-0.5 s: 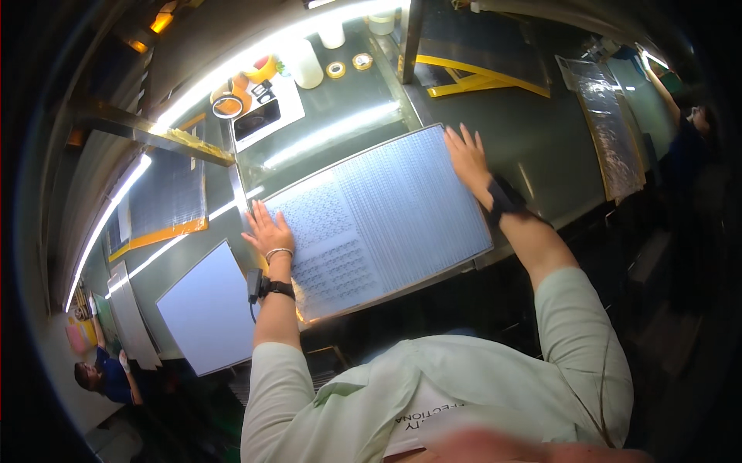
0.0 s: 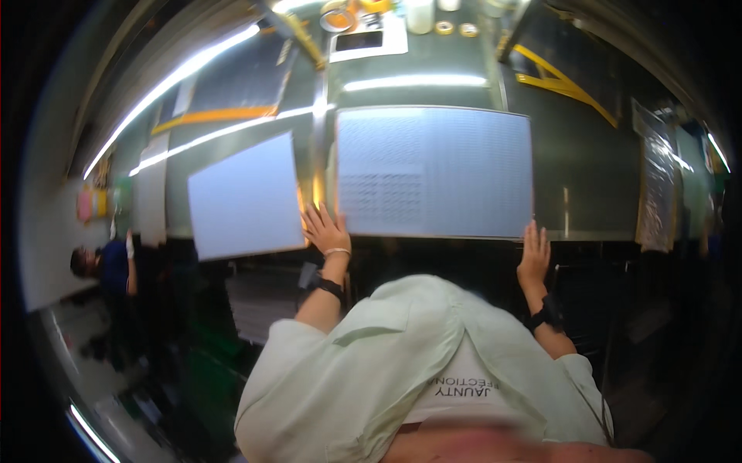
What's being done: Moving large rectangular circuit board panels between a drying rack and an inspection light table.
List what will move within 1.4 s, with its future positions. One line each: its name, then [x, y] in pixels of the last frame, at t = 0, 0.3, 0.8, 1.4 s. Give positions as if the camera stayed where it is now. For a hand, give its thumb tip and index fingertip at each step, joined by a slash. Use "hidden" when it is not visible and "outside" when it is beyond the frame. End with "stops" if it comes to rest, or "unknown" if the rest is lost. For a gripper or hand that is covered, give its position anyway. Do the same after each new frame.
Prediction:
left hand: [343, 214]/[319, 201] [335, 227]/[342, 243] [332, 223]/[338, 230] [301, 105]/[307, 118]
right hand: [528, 250]/[531, 227] [521, 244]/[533, 220] [534, 241]/[532, 224] [541, 105]/[534, 110]

